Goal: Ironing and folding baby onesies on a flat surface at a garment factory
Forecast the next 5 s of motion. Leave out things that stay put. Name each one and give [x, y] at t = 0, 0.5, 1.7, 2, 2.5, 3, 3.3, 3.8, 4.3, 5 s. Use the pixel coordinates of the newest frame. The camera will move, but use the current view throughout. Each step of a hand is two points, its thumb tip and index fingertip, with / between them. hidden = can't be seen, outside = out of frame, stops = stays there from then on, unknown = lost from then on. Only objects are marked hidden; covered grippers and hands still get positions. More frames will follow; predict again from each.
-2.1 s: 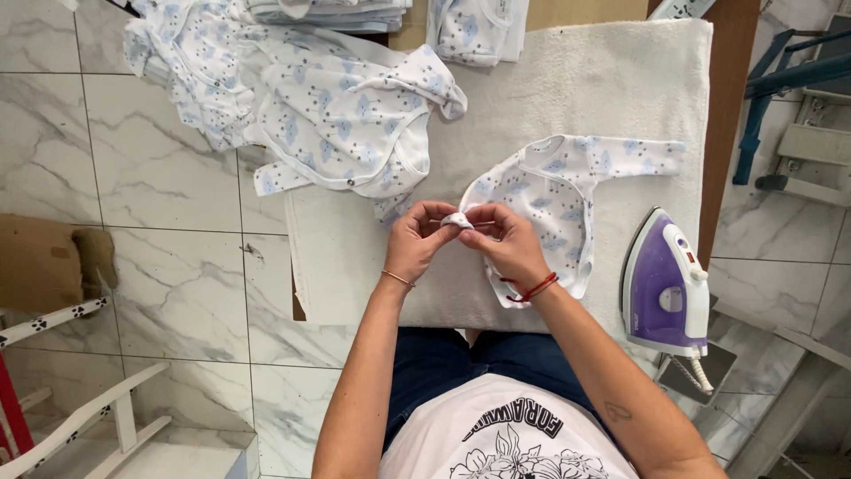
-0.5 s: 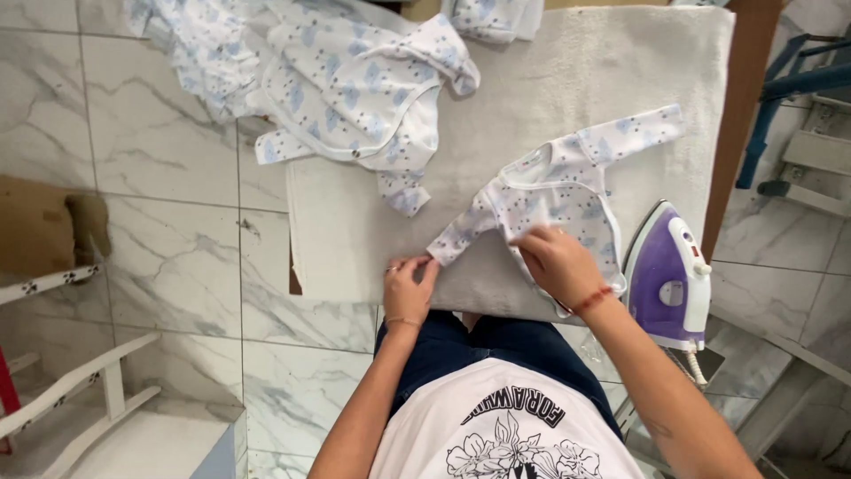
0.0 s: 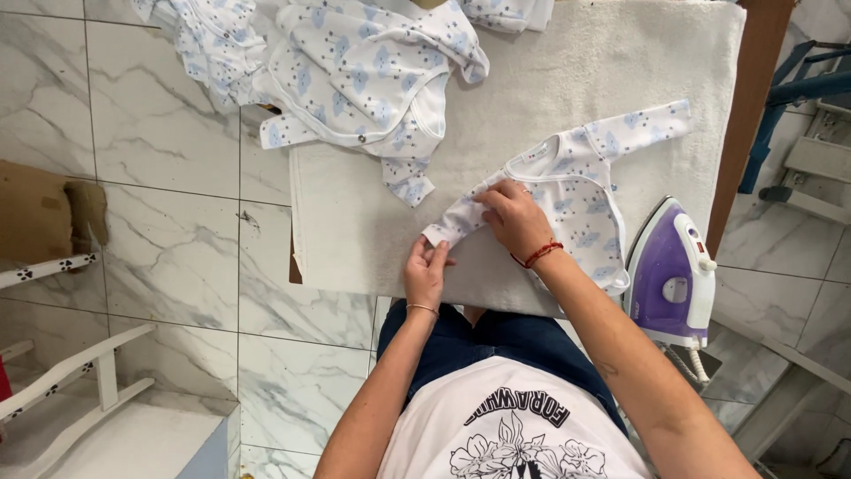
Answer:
purple and white steam iron: [673, 275] [673, 275] [456, 249] [440, 214] [427, 256] [439, 252] [447, 250] [502, 338] [683, 306] [728, 254]
left hand: [444, 243]/[435, 234] [478, 255]/[484, 228] [339, 227]/[326, 232] [332, 224]/[319, 231] [331, 223]/[319, 231] [333, 224]/[320, 230] [332, 221]/[319, 232] [333, 230]/[321, 236] [489, 262]/[489, 258] [523, 213]/[510, 223]
right hand: [486, 214]/[480, 202] [594, 225]/[613, 197] [450, 238]/[477, 213] [436, 194]/[464, 168] [417, 261]/[427, 221] [433, 242]/[455, 216] [447, 230]/[483, 215] [501, 317]/[531, 300] [689, 289]/[715, 275] [581, 192]/[602, 193]

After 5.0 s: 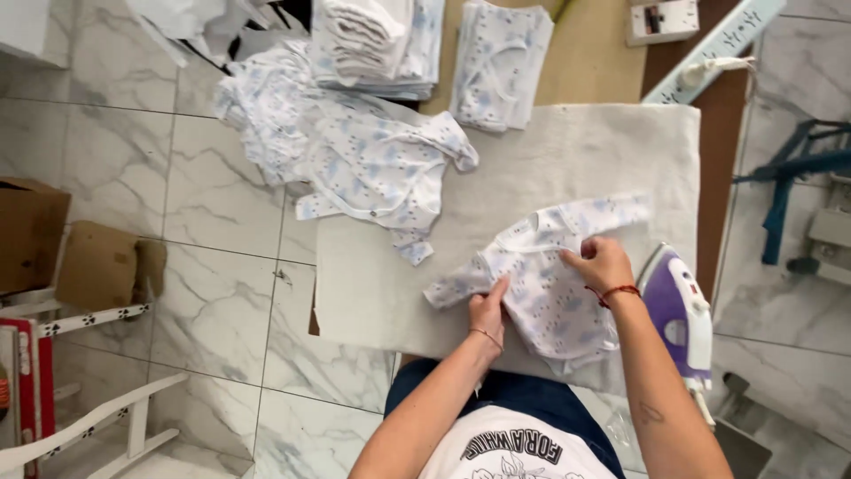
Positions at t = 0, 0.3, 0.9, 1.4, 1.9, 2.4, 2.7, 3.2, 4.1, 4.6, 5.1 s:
white baby onesie with blue cloud print: [549, 286] [539, 283] [502, 271] [517, 257] [515, 256] [515, 256] [515, 256] [519, 254] [522, 291] [457, 260] [358, 183]
purple and white steam iron: [678, 317] [678, 317] [678, 317] [678, 317] [673, 310] [709, 156] [695, 201] [695, 209] stops
left hand: [508, 274]/[500, 283] [497, 296]/[483, 268] [447, 288]/[437, 253] [481, 247]/[460, 226] [470, 294]/[457, 280] [470, 288]/[457, 281] [461, 296]/[461, 285] [488, 240]/[473, 220] [493, 280]/[479, 286] [367, 267]/[356, 242] [196, 148]/[216, 154]
right hand: [559, 256]/[580, 259] [570, 279]/[580, 240] [543, 304]/[563, 232] [590, 297]/[613, 266] [684, 306]/[706, 300] [692, 203]/[750, 186] [647, 227]/[694, 211] [561, 259]/[582, 260] [576, 315]/[576, 280] [526, 306]/[521, 274] [343, 196]/[372, 152]

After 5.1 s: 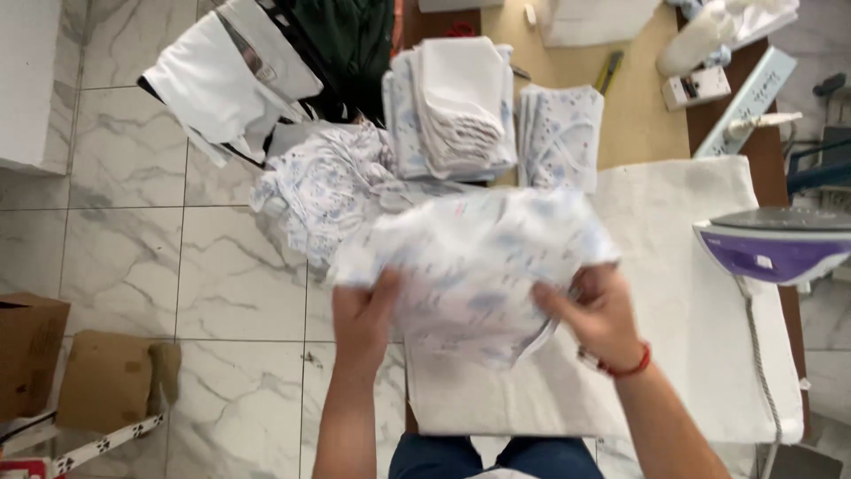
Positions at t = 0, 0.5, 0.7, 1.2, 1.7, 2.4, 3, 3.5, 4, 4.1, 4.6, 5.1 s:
white baby onesie with blue cloud print: [472, 266] [427, 117] [505, 200] stops
white baby onesie with blue cloud print: hidden hidden hidden [334, 205] [276, 190] [610, 421] [667, 369] [615, 326] [617, 329] [620, 328] [599, 333] [609, 328]
left hand: [392, 269]/[399, 269] [401, 195]/[388, 172] [333, 255]/[330, 249] [340, 241]/[339, 249] [271, 227]/[272, 232] [526, 407]/[521, 403] [585, 332]/[579, 308] [633, 349]/[607, 346] [643, 332]/[629, 316] [605, 318]/[593, 320] [622, 369]/[593, 352] [750, 356]/[738, 325]
right hand: [539, 294]/[551, 246] [484, 137]/[521, 103] [518, 226]/[536, 208] [524, 298]/[540, 296] [530, 291]/[540, 289] [659, 446]/[674, 447] [731, 335]/[753, 315] [647, 376]/[665, 361] [669, 385]/[687, 361] [676, 382]/[692, 361] [689, 367]/[688, 359] [788, 263]/[816, 268]

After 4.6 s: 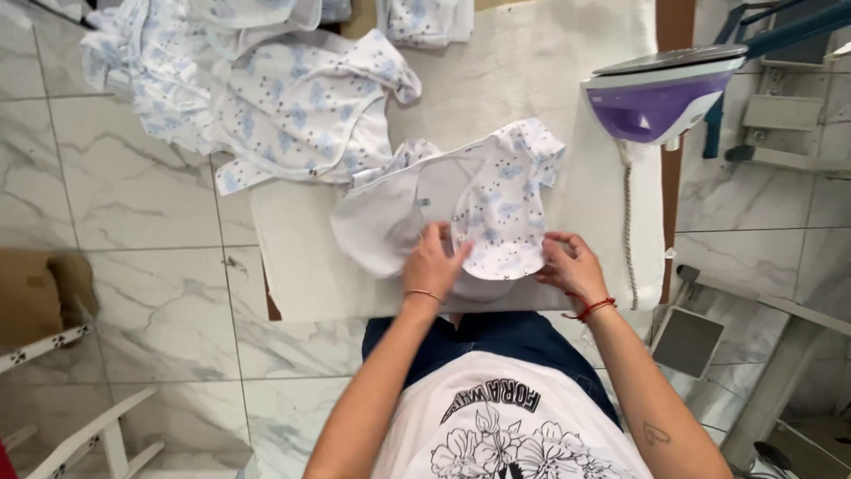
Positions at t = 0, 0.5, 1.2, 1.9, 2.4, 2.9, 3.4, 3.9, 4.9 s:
purple and white steam iron: [661, 96] [661, 91] [482, 262] [499, 243] [459, 236] [477, 236] [484, 232] [479, 270] [499, 198]
white baby onesie with blue cloud print: [465, 213] [470, 206] [500, 195] [474, 200] [483, 194] [472, 187] [471, 196] [480, 202] [480, 202]
left hand: [470, 247]/[446, 231] [585, 223]/[589, 194] [539, 157]/[506, 135] [445, 151]/[426, 139] [403, 128]/[408, 122] [392, 260]/[393, 254] [474, 300]/[468, 303] [437, 317]/[439, 326] [377, 258]/[345, 249]
right hand: [545, 242]/[549, 235] [649, 118]/[674, 122] [479, 264]/[483, 258] [504, 234]/[502, 246] [451, 242]/[466, 241] [474, 250]/[491, 246] [478, 259]/[497, 243] [474, 287]/[494, 279] [507, 178]/[508, 200]

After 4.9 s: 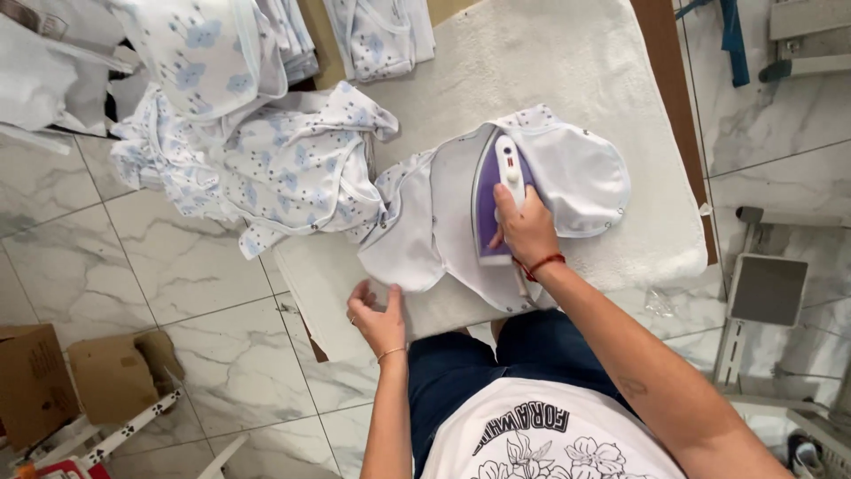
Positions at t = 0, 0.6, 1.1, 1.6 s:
purple and white steam iron: [504, 200] [671, 237] [687, 213] [688, 211]
left hand: [396, 287]/[365, 285] [408, 278]/[380, 268] [596, 151]/[602, 145] [468, 266]/[476, 245]
right hand: [496, 186]/[504, 206] [675, 236]/[680, 267] [697, 206]/[698, 233] [696, 204]/[700, 231]

